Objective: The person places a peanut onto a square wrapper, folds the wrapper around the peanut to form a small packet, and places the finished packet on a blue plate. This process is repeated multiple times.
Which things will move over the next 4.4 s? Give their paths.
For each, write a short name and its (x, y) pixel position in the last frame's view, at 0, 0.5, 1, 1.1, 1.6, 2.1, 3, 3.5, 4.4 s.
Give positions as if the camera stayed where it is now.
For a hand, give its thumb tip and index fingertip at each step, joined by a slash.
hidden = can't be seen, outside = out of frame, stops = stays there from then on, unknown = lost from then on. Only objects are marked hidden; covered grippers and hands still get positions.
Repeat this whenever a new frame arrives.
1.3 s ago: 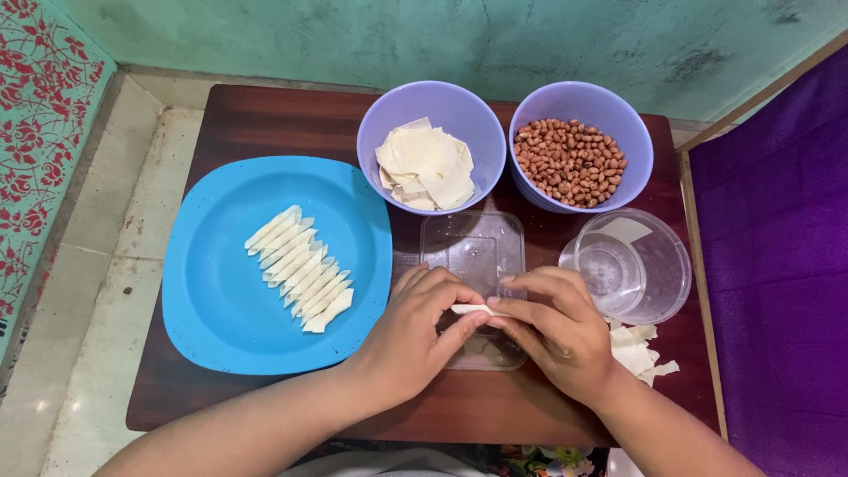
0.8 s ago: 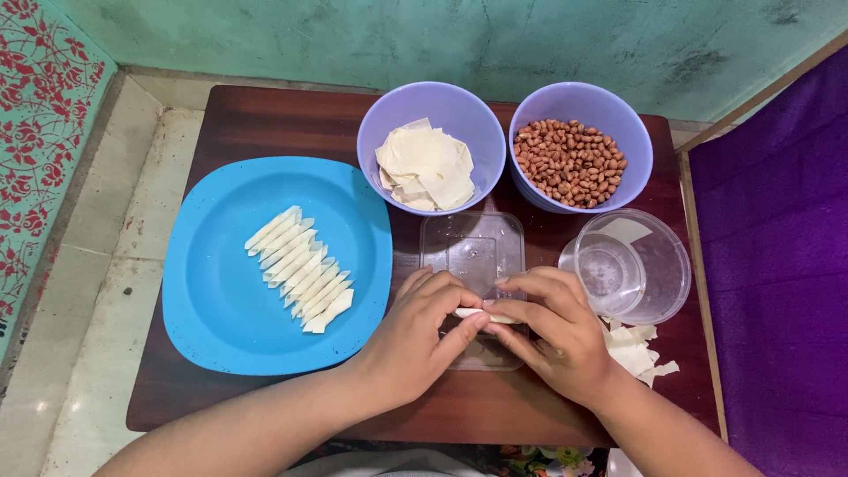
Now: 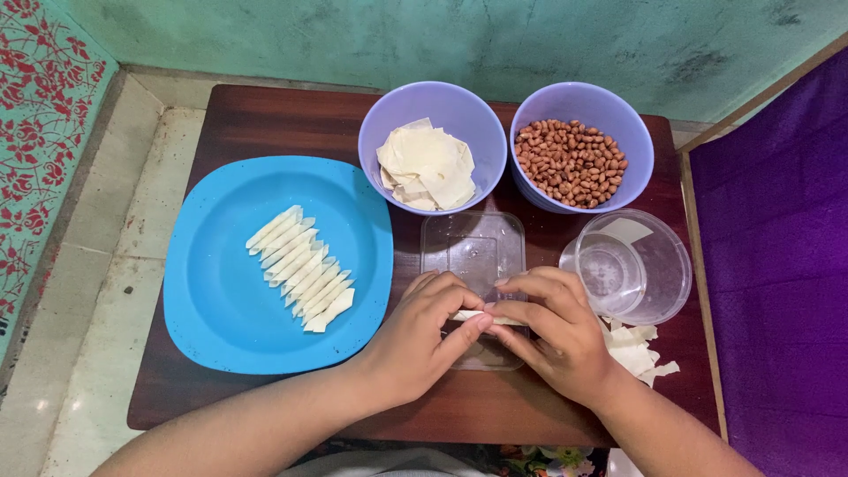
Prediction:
rolled white wrapper packet: (486, 317) (487, 317) (487, 317) (487, 318) (489, 318) (492, 314) (479, 311) (484, 318) (235, 225)
left hand: (484, 324)/(481, 315) (484, 325)/(482, 316) (484, 325)/(482, 321) (482, 325)/(482, 318) (482, 323)/(485, 320) (480, 322)/(487, 312) (480, 321)/(481, 311) (473, 335)/(482, 307) (231, 237)/(230, 227)
right hand: (487, 329)/(492, 308) (487, 328)/(491, 307) (489, 328)/(494, 311) (487, 329)/(494, 310) (485, 328)/(495, 297) (488, 324)/(499, 286) (488, 323)/(486, 303) (500, 337)/(486, 308) (249, 229)/(245, 219)

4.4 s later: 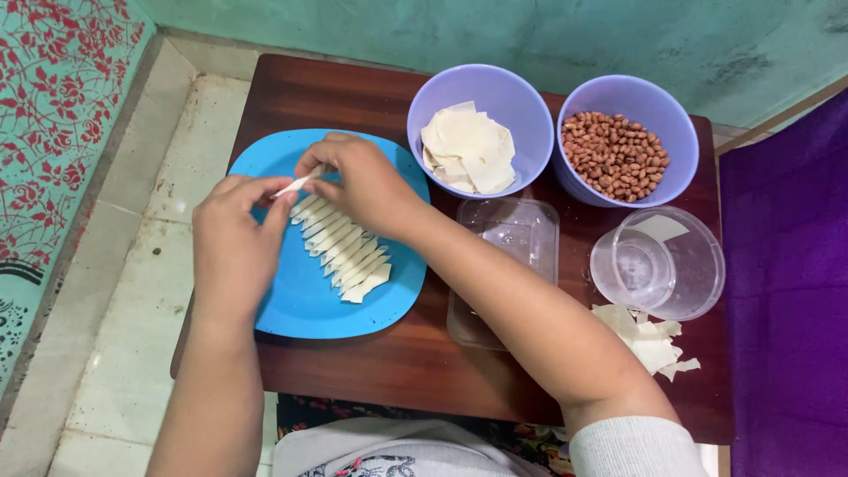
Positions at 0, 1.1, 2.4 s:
rolled white wrapper packet: (297, 184) (307, 194) (313, 190)
left hand: (290, 196)/(290, 186) (292, 203)/(290, 202) (307, 211)/(301, 192)
right hand: (308, 190)/(306, 179) (324, 185)/(310, 180) (365, 203)/(345, 186)

